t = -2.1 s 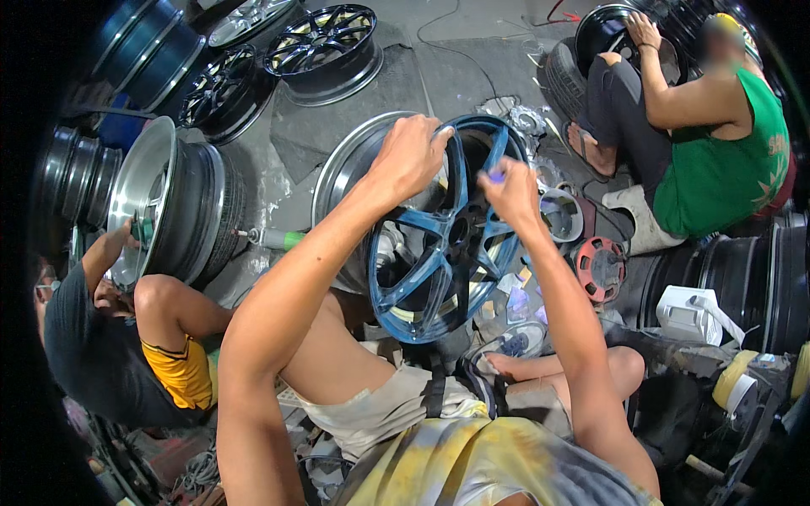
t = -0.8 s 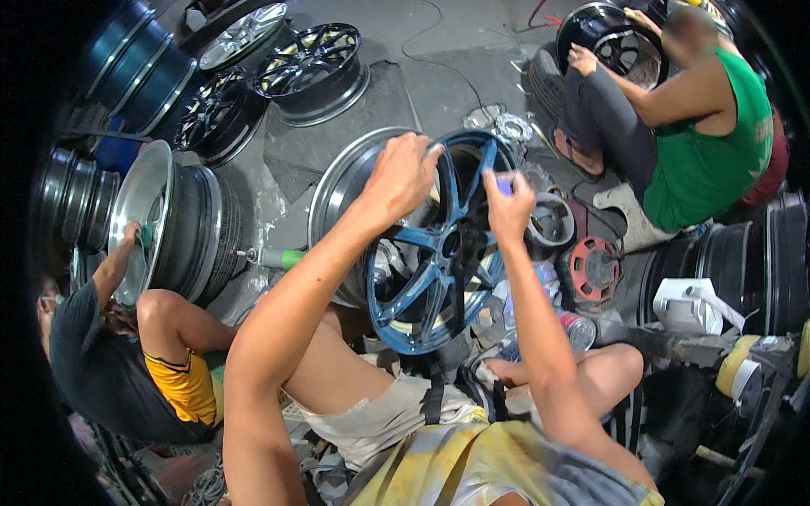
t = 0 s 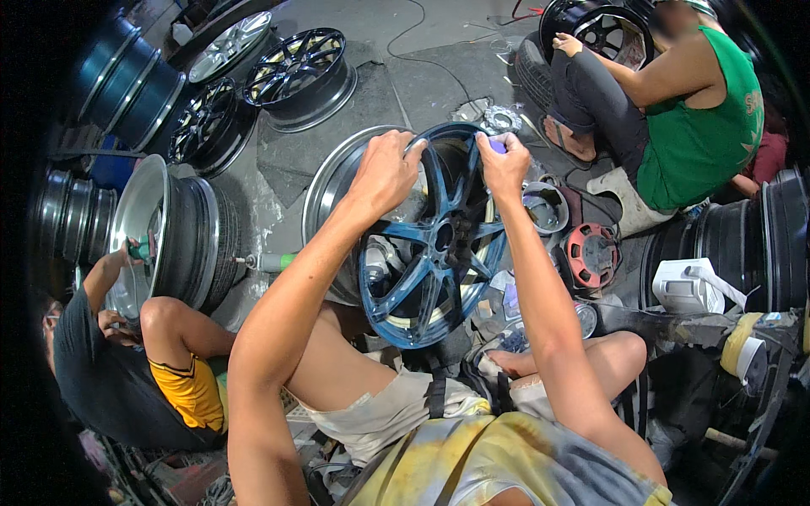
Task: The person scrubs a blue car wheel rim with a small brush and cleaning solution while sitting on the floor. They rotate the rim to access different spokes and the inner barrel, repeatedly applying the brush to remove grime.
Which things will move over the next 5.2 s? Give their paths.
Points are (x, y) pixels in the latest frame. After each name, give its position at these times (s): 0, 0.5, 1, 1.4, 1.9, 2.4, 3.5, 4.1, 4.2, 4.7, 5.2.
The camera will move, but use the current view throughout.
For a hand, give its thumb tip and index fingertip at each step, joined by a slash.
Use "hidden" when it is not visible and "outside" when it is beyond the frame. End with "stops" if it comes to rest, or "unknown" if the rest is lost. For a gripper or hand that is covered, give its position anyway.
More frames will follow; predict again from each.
blue car wheel rim: (440, 237) (420, 224) (407, 219) (416, 216) (444, 199) (445, 200) (426, 195) stops
purple sandpaper piece: (497, 145) (511, 272) (511, 277) (498, 283) (504, 294) hidden hidden hidden hidden hidden hidden
left hand: (423, 143)/(415, 142) (373, 125)/(370, 135) (334, 128)/(340, 136) (355, 113)/(353, 123) (413, 100)/(401, 96) (414, 98)/(406, 90) (373, 101)/(366, 91) (361, 109)/(352, 103) stops
right hand: (479, 137)/(489, 150) (496, 262)/(499, 273) (502, 267)/(508, 272) (489, 290)/(497, 288) (493, 307)/(501, 305) (585, 287)/(591, 276) (569, 405)/(574, 400) (567, 361)/(557, 383) (549, 365)/(555, 380) (545, 365)/(548, 383) (578, 407)/(584, 413)

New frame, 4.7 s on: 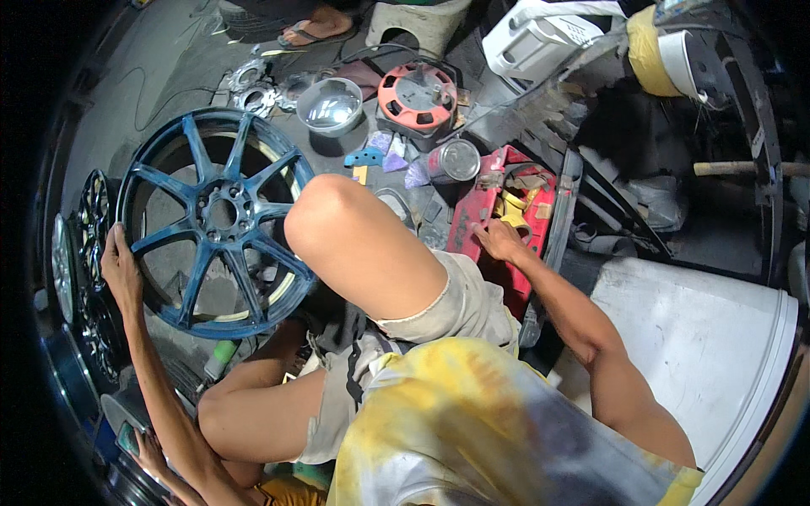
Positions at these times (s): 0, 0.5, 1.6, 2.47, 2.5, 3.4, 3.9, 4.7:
blue car wheel rim: (221, 215) (224, 217) (221, 215) (217, 217) (218, 217) (232, 216) (228, 221) (223, 232)
beige rag: hidden hidden (514, 198) (494, 230) (494, 230) hidden hidden hidden
dark sandpaper piece with blue patch: hidden hidden hidden (533, 220) (532, 220) (535, 97) (284, 227) (320, 157)
left hand: (117, 228)/(116, 223) (119, 232)/(117, 228) (117, 220)/(116, 214) (115, 223)/(114, 218) (115, 223)/(113, 218) (127, 220)/(128, 213) (126, 226)/(132, 220) (191, 320)/(216, 320)
right hand: (466, 229)/(488, 239) (543, 233)/(555, 232) (537, 207)/(540, 202) (538, 244)/(536, 239) (542, 240)/(541, 236) (526, 103)/(524, 87) (277, 235)/(273, 224) (310, 152)/(316, 146)

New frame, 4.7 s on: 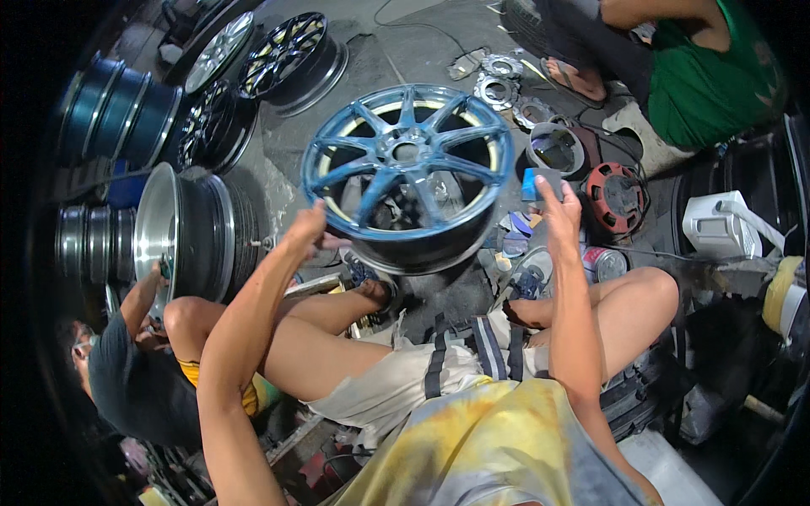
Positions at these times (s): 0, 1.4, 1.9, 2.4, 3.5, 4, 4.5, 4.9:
blue car wheel rim: (406, 162) (418, 197) (443, 201) (444, 200) stops
dark sandpaper piece with blue patch: (542, 185) (450, 287) (503, 191) (433, 203) (432, 203) (439, 204) (442, 205) (435, 207)
left hand: (318, 194)/(337, 215) (435, 297)/(434, 279) (367, 256)/(344, 266) (354, 169)/(349, 188) (355, 170)/(348, 191) (358, 169)/(354, 187) stops
right hand: (541, 176)/(542, 175) (451, 305)/(454, 302) (491, 198)/(500, 191) (430, 220)/(425, 209) (432, 223)/(432, 222) (445, 224)/(437, 221) (453, 225)/(441, 220) (451, 221)/(434, 215)

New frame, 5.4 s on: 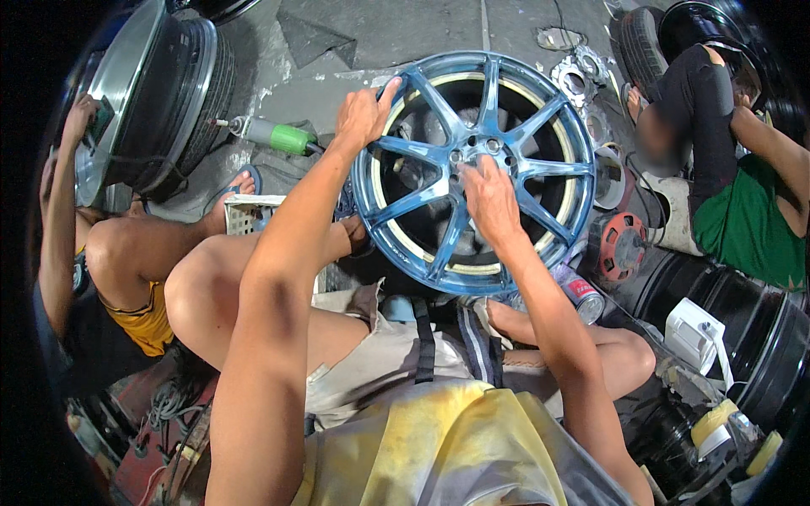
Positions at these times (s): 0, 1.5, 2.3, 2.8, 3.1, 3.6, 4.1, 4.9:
dark sandpaper piece with blue patch: (473, 166) (543, 243) (574, 196) (458, 183) (472, 173) (474, 181) (484, 176) (471, 171)
left hand: (399, 81)/(377, 97) (405, 77)/(387, 68) (457, 237)/(424, 225) (406, 108)/(378, 102) (376, 90)/(353, 82) (359, 79)/(346, 72) (362, 86)/(349, 79) (360, 91)/(350, 82)
right hand: (470, 174)/(465, 163) (540, 240)/(541, 245) (578, 189)/(577, 184) (463, 205)/(469, 189) (471, 191)/(478, 172) (469, 192)/(473, 175) (484, 184)/(493, 177) (465, 180)/(472, 170)

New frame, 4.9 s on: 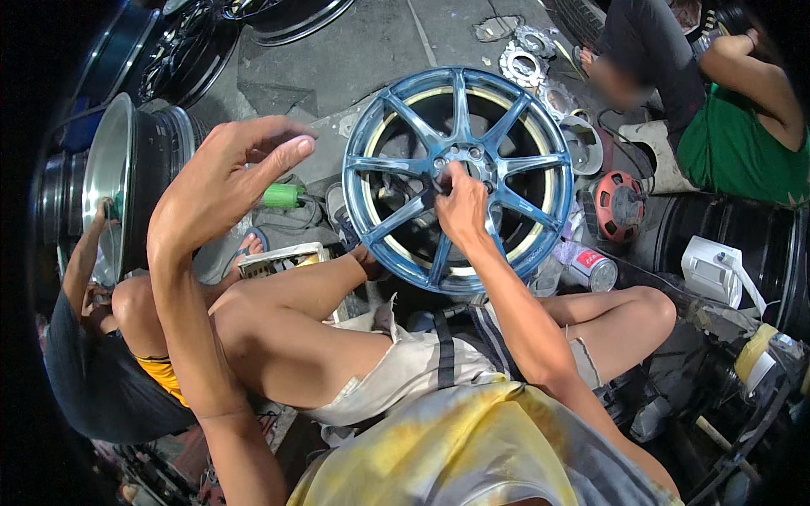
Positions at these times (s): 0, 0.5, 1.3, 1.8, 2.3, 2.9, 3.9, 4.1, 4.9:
dark sandpaper piece with blue patch: (447, 180) (442, 184) (438, 208) (440, 196) (506, 182) (525, 180) (488, 145) (495, 148) (503, 152)
left hand: (309, 147)/(304, 139) (314, 148)/(309, 139) (345, 145)/(337, 136) (352, 145)/(344, 136) (359, 163)/(348, 150) (370, 170)/(357, 154) (385, 170)/(371, 151) (384, 167)/(365, 156) (382, 173)/(361, 156)
right hand: (444, 189)/(447, 178) (444, 199)/(445, 185) (442, 224)/(428, 196) (448, 209)/(445, 186) (517, 197)/(506, 180) (528, 190)/(530, 177) (486, 151)/(501, 148) (488, 153)/(504, 151) (495, 158)/(512, 155)

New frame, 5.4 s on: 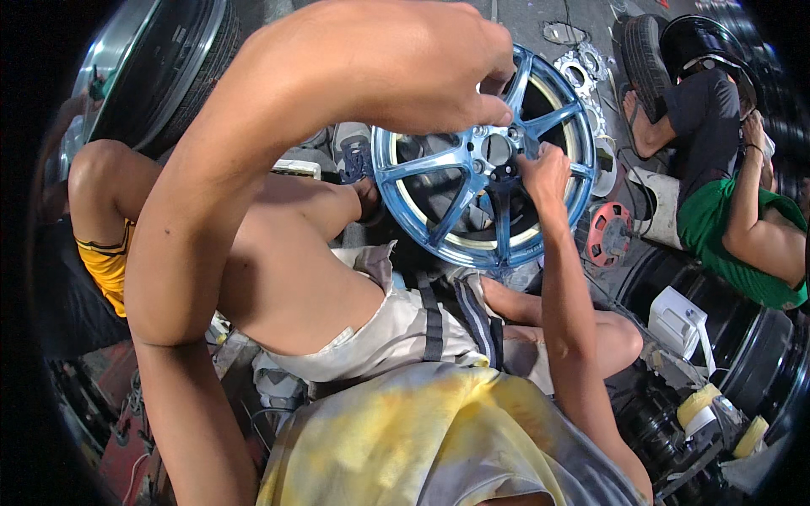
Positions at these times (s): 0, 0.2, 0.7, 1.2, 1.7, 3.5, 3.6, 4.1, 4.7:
dark sandpaper piece with blue patch: (529, 149) (536, 151) (540, 165) (530, 167) (469, 134) (453, 129) (453, 128) (451, 125) (436, 111)
left hand: (511, 114)/(476, 93) (501, 117)/(464, 98) (484, 106)/(457, 85) (500, 111)/(476, 80) (470, 70)/(453, 47) (456, 51)/(426, 47) (458, 50)/(427, 47) (493, 55)/(444, 45) (492, 70)/(452, 56)
right hand: (522, 160)/(538, 160) (524, 157)/(540, 162) (526, 160)/(543, 158) (519, 172)/(536, 170) (476, 155)/(474, 130) (480, 154)/(455, 134) (478, 152)/(451, 133) (460, 140)/(434, 115) (457, 133)/(433, 109)

